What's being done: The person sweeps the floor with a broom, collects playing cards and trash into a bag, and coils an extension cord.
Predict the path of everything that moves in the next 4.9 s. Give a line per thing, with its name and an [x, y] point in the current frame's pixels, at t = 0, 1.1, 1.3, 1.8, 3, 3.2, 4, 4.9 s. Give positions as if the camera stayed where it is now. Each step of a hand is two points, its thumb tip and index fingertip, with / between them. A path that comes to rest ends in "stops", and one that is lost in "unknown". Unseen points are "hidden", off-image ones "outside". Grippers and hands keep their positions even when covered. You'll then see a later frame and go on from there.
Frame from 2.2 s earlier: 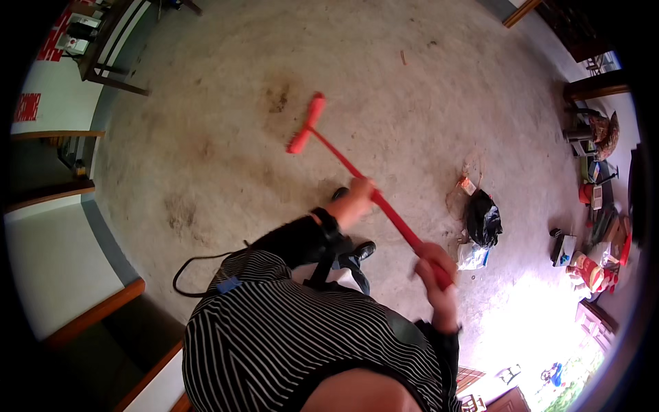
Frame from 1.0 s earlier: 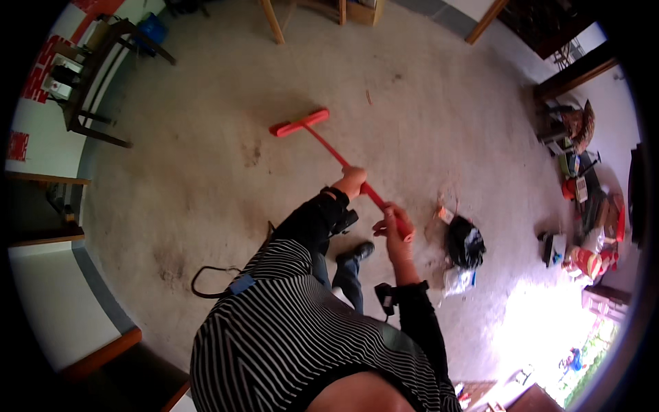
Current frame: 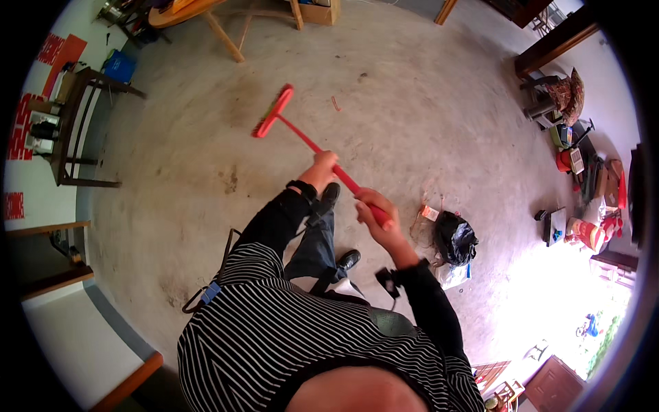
red broom: [317, 150] [370, 119] [387, 131] [512, 172] [537, 103] [520, 97] [569, 135] [579, 131]
left hand: [336, 157]/[330, 157] [378, 145]/[375, 147] [392, 168]/[391, 163] [508, 197]/[504, 197] [526, 127]/[523, 124] [506, 124]/[506, 121] [554, 145]/[553, 146] [567, 152]/[566, 150]
right hand: [359, 206]/[358, 204] [419, 156]/[420, 156] [437, 161]/[437, 160] [541, 192]/[541, 196] [567, 115]/[567, 116] [555, 120]/[552, 121] [589, 148]/[588, 147] [601, 145]/[600, 144]

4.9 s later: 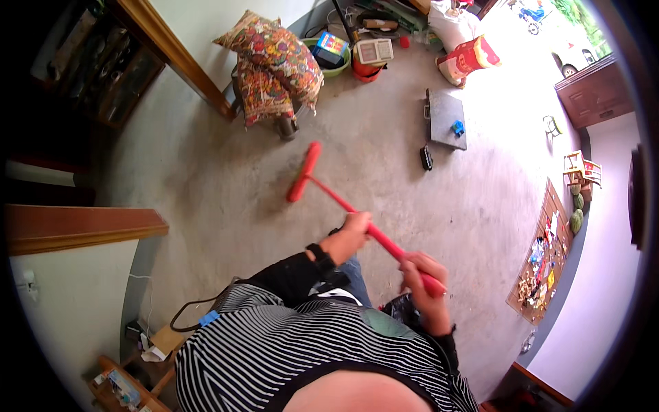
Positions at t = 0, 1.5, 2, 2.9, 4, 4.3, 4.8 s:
red broom: [350, 210] [375, 38] [358, 14] [377, 10] [381, 43] [380, 34] [404, 76]
colorful patterned pillow: [278, 54] [274, 54] [273, 52] [250, 51] stops
left hand: [374, 217]/[372, 221] [286, 71]/[276, 75] [280, 62]/[267, 66] [231, 42]/[232, 41] [280, 65]/[278, 62] [344, 81]/[347, 93] [409, 94]/[408, 95]
right hand: [414, 274]/[410, 276] [423, 27]/[421, 34] outside/[390, 6] outside/[411, 6] [383, 44]/[384, 51] [386, 36]/[386, 41] [423, 74]/[423, 74]

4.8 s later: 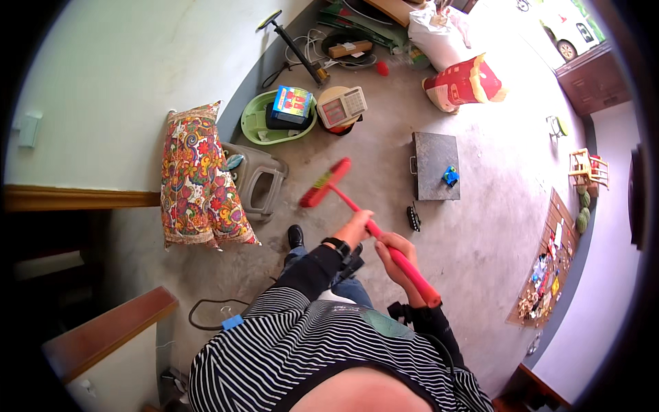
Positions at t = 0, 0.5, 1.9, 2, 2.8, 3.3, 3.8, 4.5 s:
red broom: [362, 216] [452, 222] [375, 53] [386, 42] [357, 9] [347, 13] [350, 9] [344, 58]
left hand: [374, 221]/[373, 219] [440, 221]/[439, 219] [404, 49]/[401, 57] [407, 37]/[405, 45] outside/[359, 8] [335, 7]/[339, 12] [340, 5]/[348, 10] [328, 6]/[338, 11]
right hand: [379, 247]/[379, 245] [482, 240]/[480, 244] [440, 72]/[436, 68] [449, 69]/[445, 67] [430, 30]/[428, 32] [418, 33]/[421, 36] [399, 48]/[400, 49] [381, 75]/[376, 72]

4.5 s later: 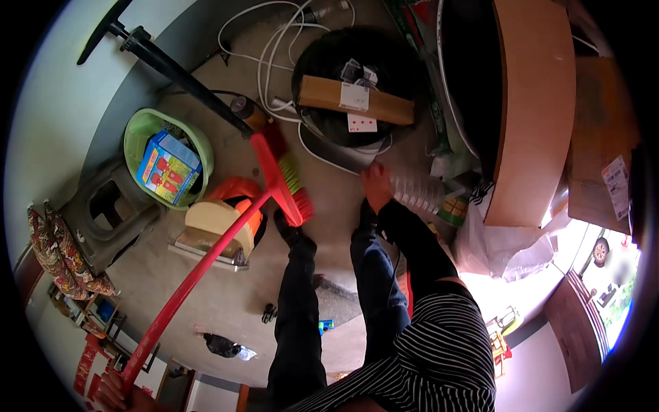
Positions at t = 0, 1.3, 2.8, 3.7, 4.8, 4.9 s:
red broom: [209, 260] [138, 350] [202, 254] [156, 263] [162, 303] [168, 301]
clear plastic jar with red lid: [410, 191] hidden [555, 3] stops
left hand: [96, 397]/[118, 409] [105, 367]/[121, 377] [103, 386]/[127, 401] [83, 366]/[103, 384] [101, 381]/[123, 395] [103, 385]/[124, 398]

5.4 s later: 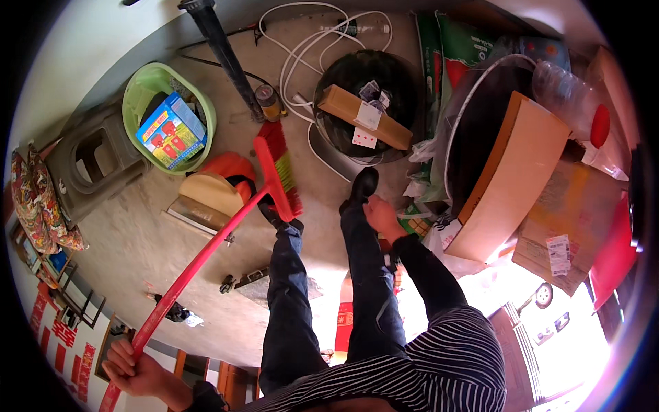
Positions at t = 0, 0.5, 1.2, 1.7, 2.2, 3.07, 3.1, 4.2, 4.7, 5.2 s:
red broom: [201, 260] [208, 244] [212, 238] [209, 237] [205, 239] [212, 237] [205, 241] [216, 271] [210, 307] [205, 323]
long narrow cardboard box with label: [367, 117] [367, 117] [367, 117] [367, 117] [367, 117] [389, 94] [383, 94] [421, 112] [581, 127] [543, 99]
round camouflage hat: [368, 106] [366, 106] [365, 113] [366, 111] [371, 116] [360, 141] stops
left hand: [105, 360]/[125, 373] [88, 350]/[105, 369] [85, 347]/[104, 367] [81, 350]/[98, 366] [75, 337]/[94, 360] [83, 348]/[101, 368] [82, 351]/[101, 372] [103, 349]/[127, 361] [126, 348]/[142, 358] [129, 364]/[154, 378]
right hand: [371, 202]/[374, 195] [375, 152]/[370, 149] [355, 160]/[350, 157] [369, 152]/[365, 147] [365, 160]/[362, 154] [390, 128]/[404, 114] [391, 125]/[406, 109] [446, 187]/[477, 156] [600, 160]/[603, 152] [578, 117]/[578, 105]

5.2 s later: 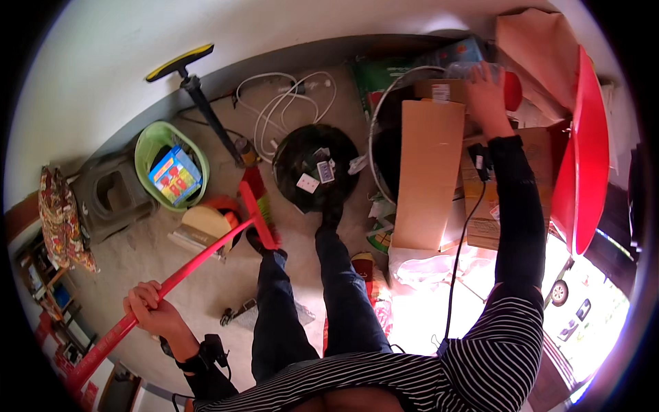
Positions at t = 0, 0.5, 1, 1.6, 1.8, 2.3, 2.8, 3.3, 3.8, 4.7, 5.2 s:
red broom: [188, 268] [179, 275] [202, 254] stops
left hand: [130, 291]/[144, 307] [127, 306]/[140, 321] [105, 309]/[115, 327] [102, 306]/[111, 326] stops
right hand: [476, 91]/[473, 81] [338, 198]/[342, 192] [325, 180]/[333, 168] [319, 181]/[327, 170] [320, 181]/[326, 173] [322, 187]/[324, 177] [331, 189]/[334, 179] [324, 193]/[325, 183] [325, 192]/[326, 181] [343, 190]/[349, 180] [315, 200]/[332, 182]

